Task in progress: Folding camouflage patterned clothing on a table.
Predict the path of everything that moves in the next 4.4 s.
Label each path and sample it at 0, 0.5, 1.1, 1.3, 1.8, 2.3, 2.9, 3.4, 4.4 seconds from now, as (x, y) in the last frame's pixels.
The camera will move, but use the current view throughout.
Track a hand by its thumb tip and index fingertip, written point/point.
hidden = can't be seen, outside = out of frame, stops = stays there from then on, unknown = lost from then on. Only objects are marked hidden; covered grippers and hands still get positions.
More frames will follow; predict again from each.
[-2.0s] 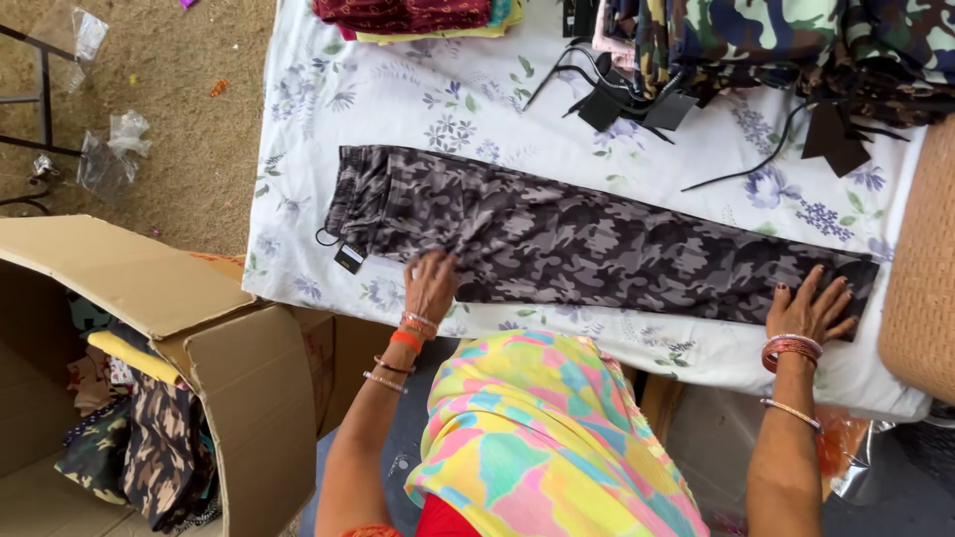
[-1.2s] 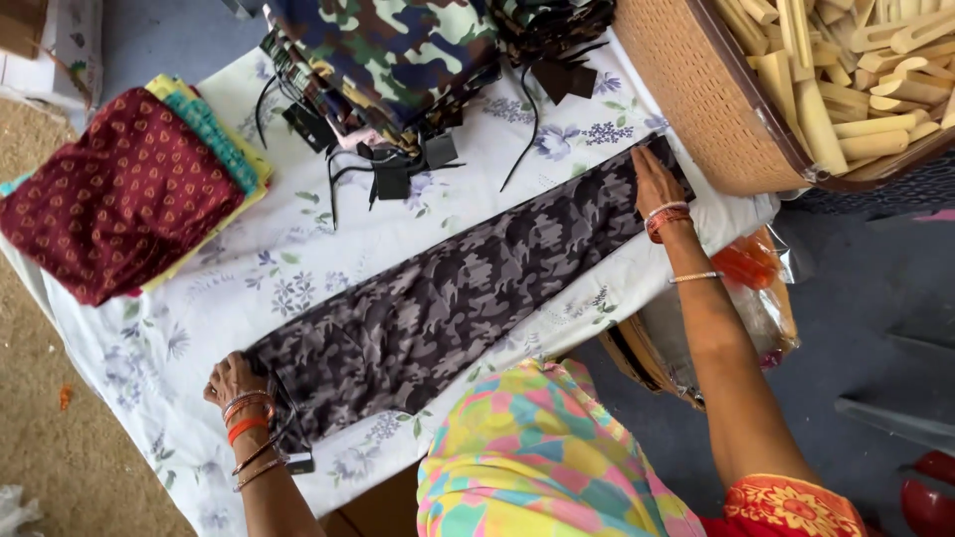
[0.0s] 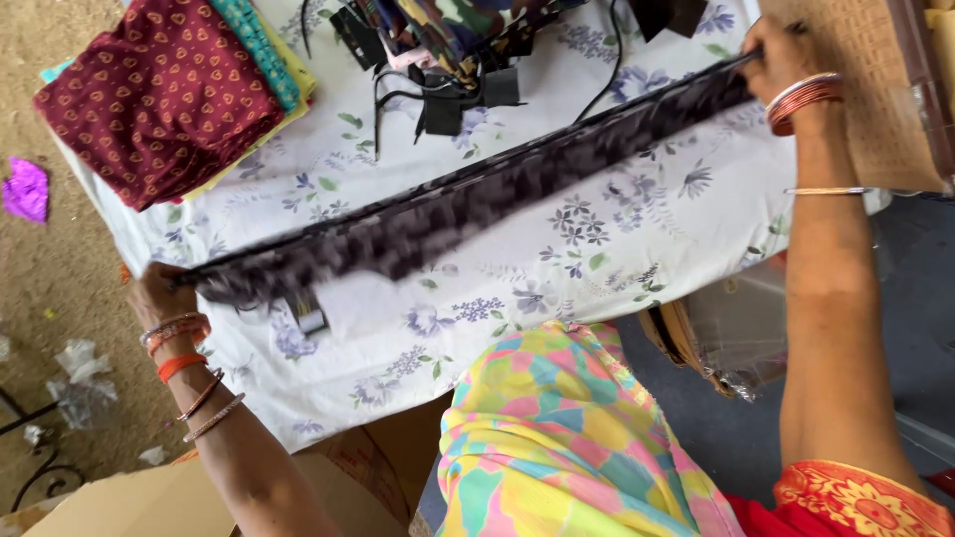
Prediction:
grey camouflage pants: (477, 194) (473, 197) (475, 265) (477, 267) (488, 257) (483, 262) (481, 264) (481, 271) (509, 262)
left hand: (201, 278)/(190, 276) (231, 348)/(232, 344) (286, 410)/(287, 399) (308, 408)/(305, 394) (357, 266)/(331, 250) (360, 245)/(357, 239) (378, 278)/(377, 266) (393, 279)/(385, 269) (326, 295)/(298, 276)
right hand: (740, 65)/(750, 49) (737, 129)/(743, 114) (746, 191)/(751, 180) (740, 207)/(735, 194) (685, 186)/(689, 161) (701, 165)/(723, 126) (701, 160)/(730, 123) (435, 274)/(417, 240) (441, 278)/(428, 239)

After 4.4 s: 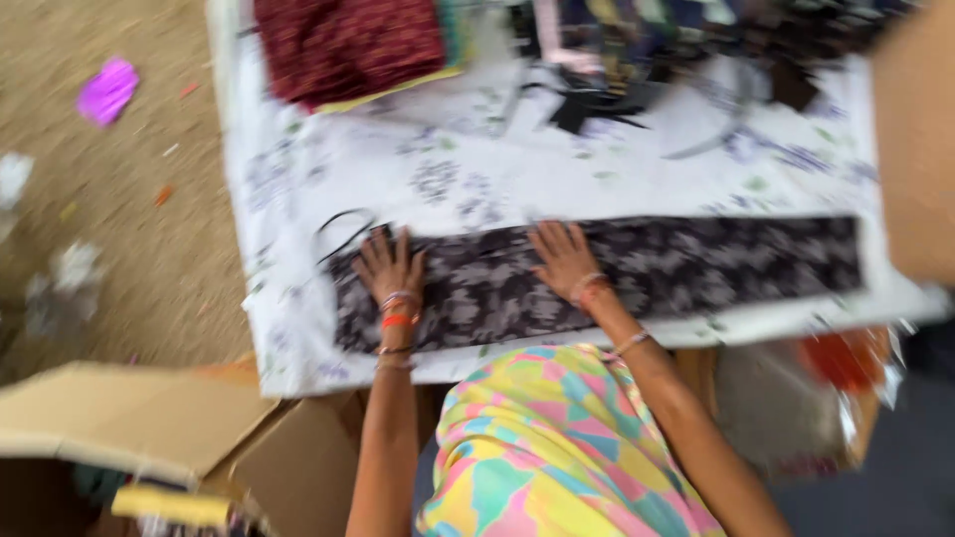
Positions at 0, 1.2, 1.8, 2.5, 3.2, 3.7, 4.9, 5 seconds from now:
grey camouflage pants: (604, 272) (594, 268) (587, 270) (510, 285) (506, 288) (510, 285) (509, 290) (508, 295)
left hand: (421, 253)/(401, 228) (536, 266)/(520, 228) (547, 260)/(527, 219) (540, 263)/(545, 259) (518, 283)/(499, 272) (510, 278)/(488, 254) (540, 278)/(516, 257) (538, 280)/(522, 263)
right hand: (533, 269)/(534, 230) (815, 239)/(873, 220) (815, 234)/(827, 238) (558, 286)/(563, 255) (572, 281)/(571, 257) (629, 294)/(638, 254) (653, 269)/(682, 249) (650, 268)/(670, 257)

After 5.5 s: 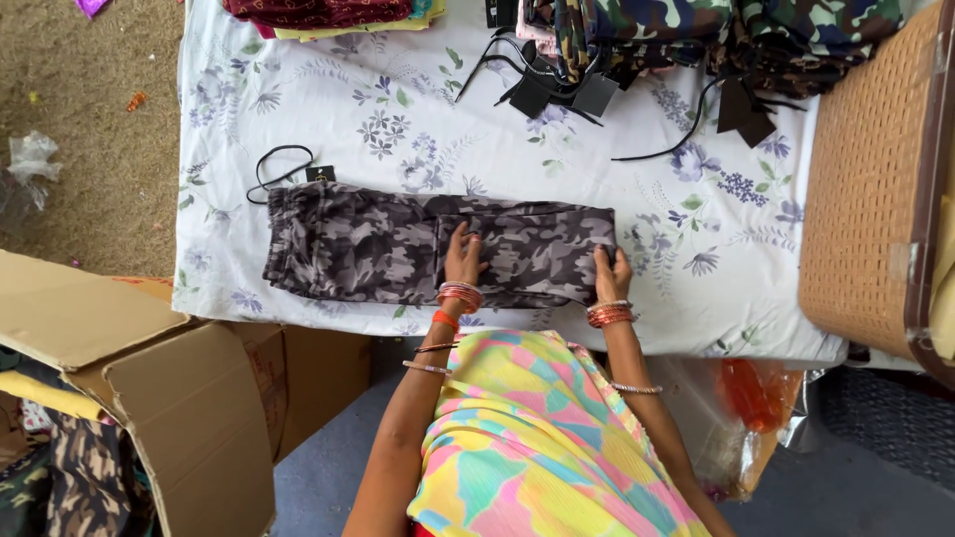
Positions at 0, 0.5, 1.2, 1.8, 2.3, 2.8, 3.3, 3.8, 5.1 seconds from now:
grey camouflage pants: (443, 246) (564, 255) (483, 242) (463, 235) (454, 243) (454, 240) (456, 238) (452, 241) (456, 248)
left hand: (475, 238)/(462, 223) (611, 255)/(609, 248) (454, 306)/(464, 299) (370, 297)/(376, 291) (404, 211)/(377, 186) (392, 219)/(372, 194) (415, 214)/(397, 182) (399, 216)/(379, 190) (431, 231)/(462, 213)
right hand: (599, 246)/(597, 248) (749, 261)/(745, 267) (481, 234)/(486, 217) (395, 247)/(394, 232) (481, 263)/(501, 223) (471, 274)/(481, 233) (497, 222)/(508, 186) (506, 225)/(522, 189) (543, 245)/(555, 220)

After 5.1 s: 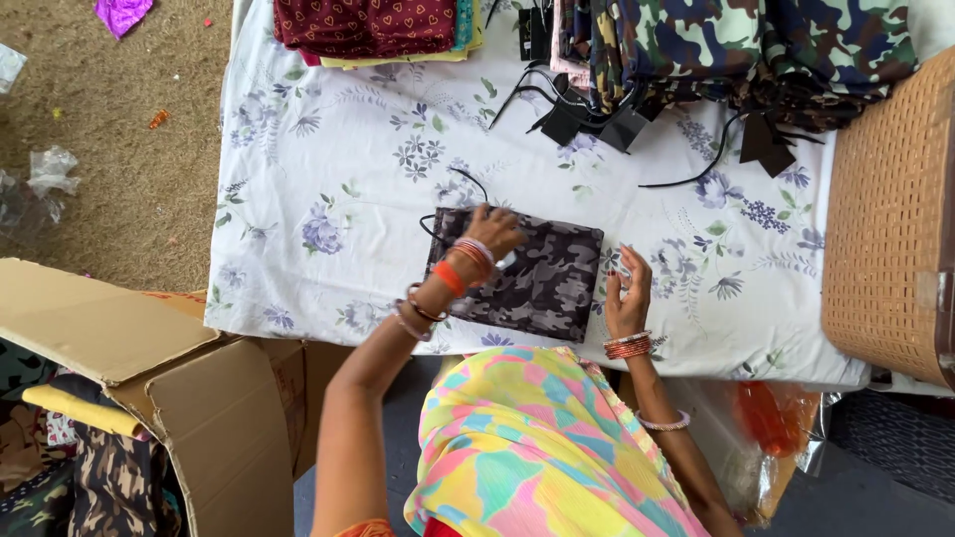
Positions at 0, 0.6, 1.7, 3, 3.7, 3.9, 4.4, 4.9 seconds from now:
grey camouflage pants: (519, 273) (509, 263) (519, 257) (539, 264) outside outside outside outside
left hand: (495, 257)/(525, 239) (485, 272)/(497, 251) (505, 223)/(512, 190) (519, 229)/(540, 203) outside outside (744, 36)/outside (788, 56)/outside
right hand: (612, 271)/(625, 248) (682, 509)/(681, 513) (522, 320)/(520, 320) (534, 293)/(544, 284) outside outside (811, 26)/outside (775, 1)/outside

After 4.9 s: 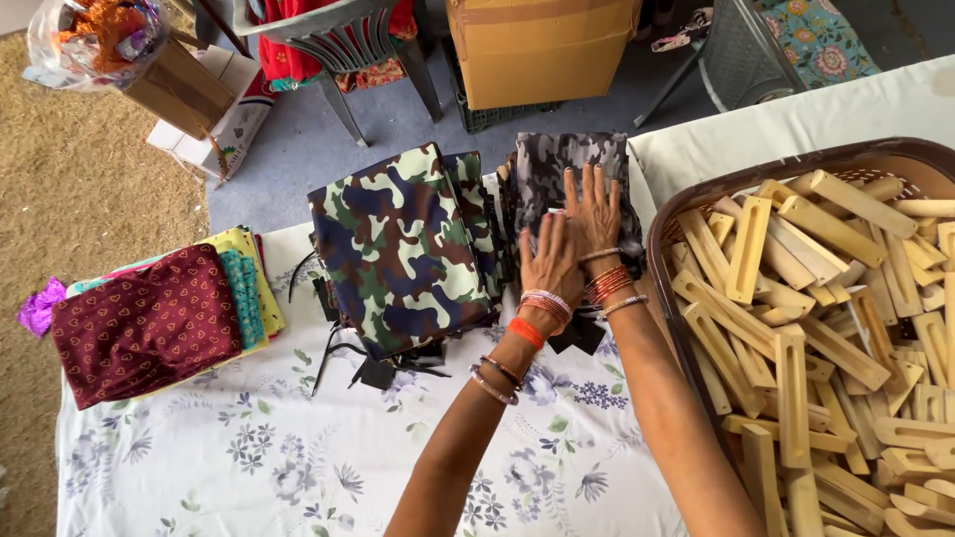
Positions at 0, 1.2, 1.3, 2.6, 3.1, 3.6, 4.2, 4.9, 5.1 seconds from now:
brown camouflage pants: hidden outside outside outside outside outside outside (320, 481) (360, 446)
left hand: (579, 269)/(561, 222) (467, 523)/(461, 488) outside/(445, 506) outside outside unknown
right hand: (564, 207)/(575, 165) (508, 437)/(498, 406) (502, 490)/(482, 461) unknown

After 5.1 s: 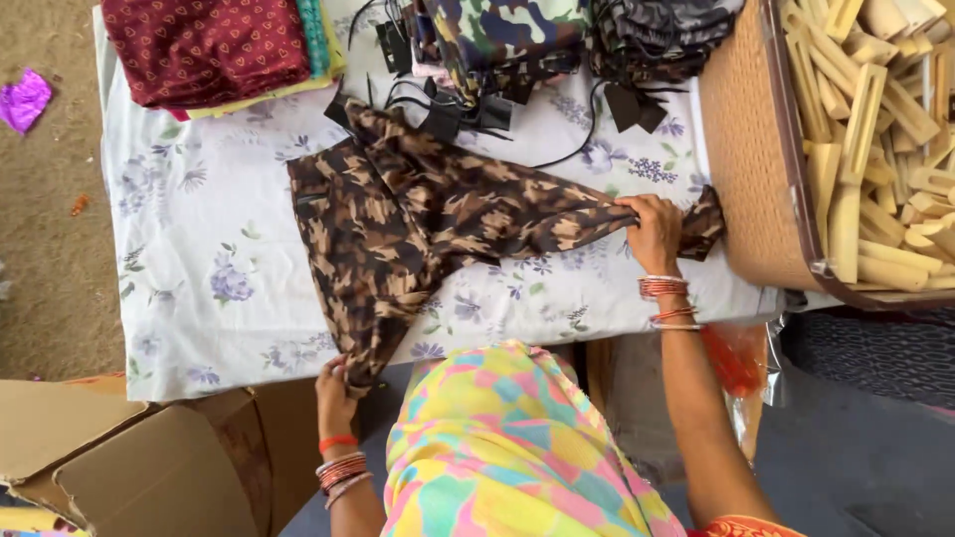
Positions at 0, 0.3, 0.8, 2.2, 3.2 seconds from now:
brown camouflage pants: (440, 209) (452, 212) (507, 232) (442, 238) (405, 272)
left hand: (340, 356)/(343, 350) (351, 331)/(331, 315) (516, 376)/(540, 344) (338, 297)/(308, 265) (297, 271)/(281, 246)
right hand: (637, 219)/(622, 200) (647, 223)/(634, 196) (712, 187)/(727, 149) (379, 192)/(378, 150) (363, 284)/(349, 265)

